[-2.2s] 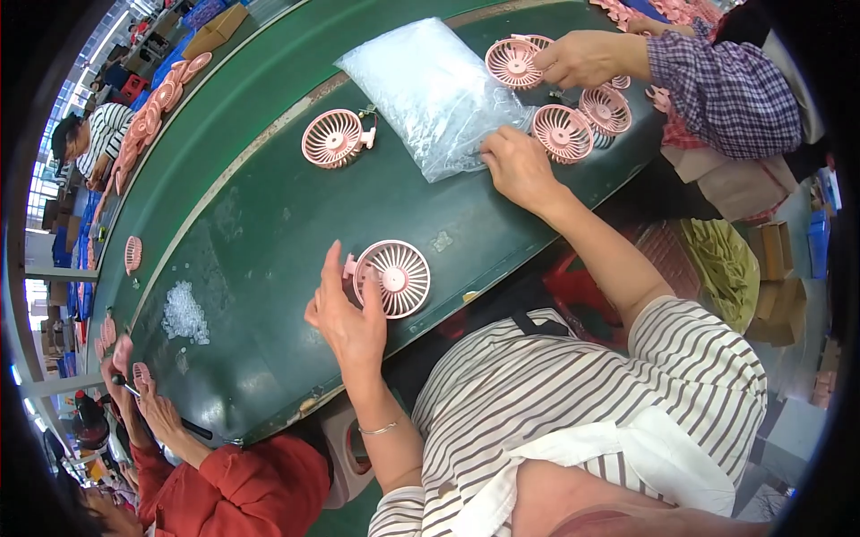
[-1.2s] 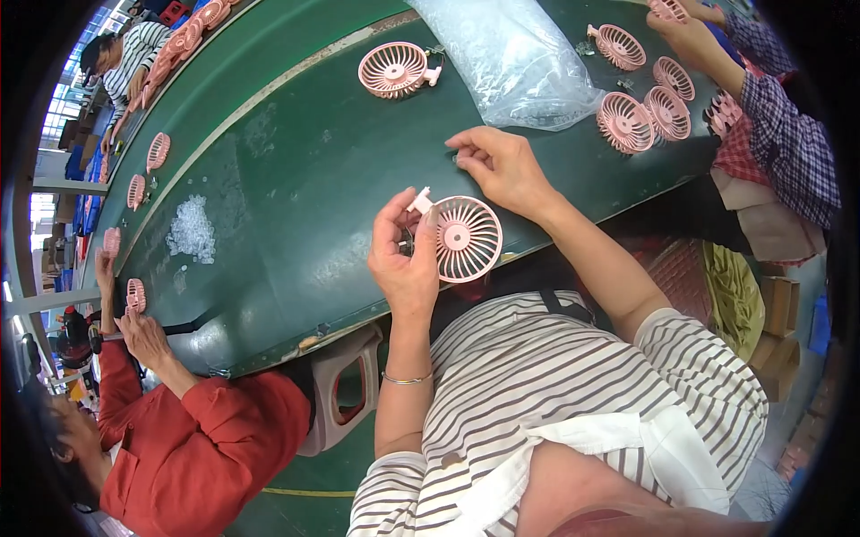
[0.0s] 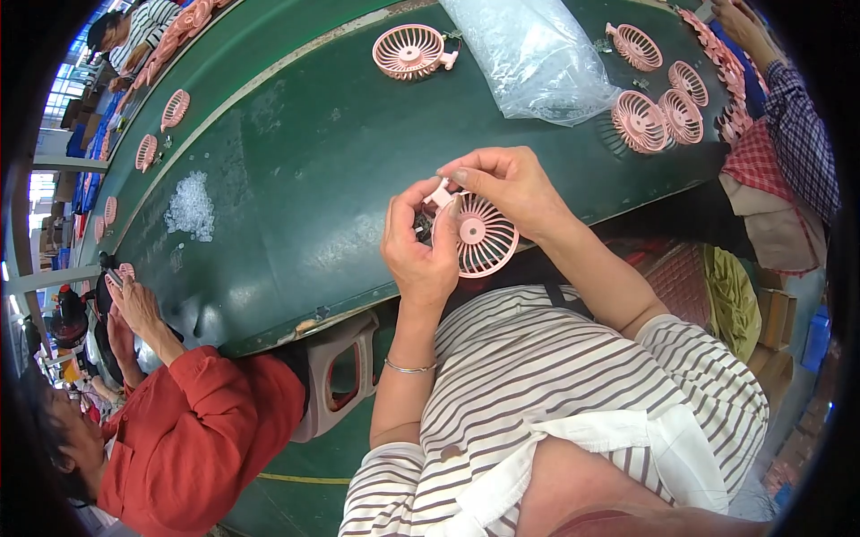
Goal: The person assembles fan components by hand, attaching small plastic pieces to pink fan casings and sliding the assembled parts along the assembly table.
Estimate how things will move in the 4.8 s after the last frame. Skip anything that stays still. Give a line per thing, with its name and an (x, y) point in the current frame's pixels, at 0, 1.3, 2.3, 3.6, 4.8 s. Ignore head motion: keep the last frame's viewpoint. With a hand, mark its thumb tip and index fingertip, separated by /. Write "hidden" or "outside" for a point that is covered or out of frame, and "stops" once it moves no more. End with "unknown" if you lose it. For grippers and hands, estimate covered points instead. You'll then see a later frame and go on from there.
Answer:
pink fan casing: (477, 234) (470, 236) (615, 51) (629, 53) (629, 53)
pink fan casing: (408, 52) (408, 52) (363, 152) (419, 226) (470, 253)
left hand: (450, 202)/(431, 183) (440, 205)/(422, 185) (370, 88)/(350, 83) (391, 194)/(371, 183) (449, 220)/(424, 206)
right hand: (454, 175)/(445, 175) (462, 208)/(437, 183) (639, 44)/(651, 48) (570, 124)/(572, 119) (449, 183)/(446, 181)

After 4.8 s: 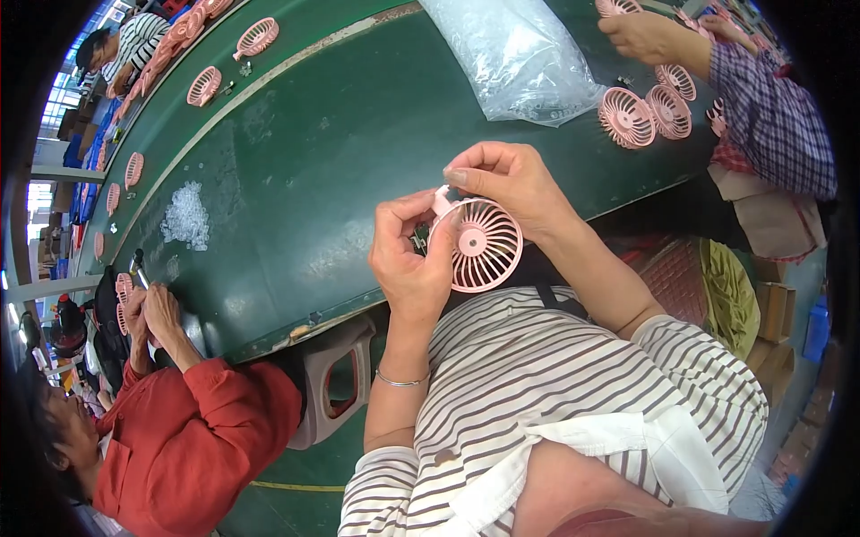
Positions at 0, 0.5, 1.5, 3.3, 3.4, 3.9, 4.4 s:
pink fan casing: (476, 244) (476, 243) (475, 241) (627, 57) (630, 65) (621, 52) (621, 52)
pink fan casing: (257, 36) (257, 36) (257, 36) (257, 36) (257, 36) outside (381, 105)
pink fan casing: (204, 86) (204, 86) (204, 86) (277, 20) (289, 18) (300, 16) (309, 140)
left hand: (453, 213)/(428, 199) (452, 212)/(432, 191) (453, 206)/(432, 194) (326, 28)/(302, 10) (343, 14)/outside (340, 20)/(323, 19) (335, 166)/(326, 141)
right hand: (453, 176)/(449, 175) (455, 175)/(450, 172) (453, 179)/(447, 176) (650, 47)/(646, 43) (651, 54)/(651, 53) (548, 139)/(545, 131) (535, 120)/(539, 117)

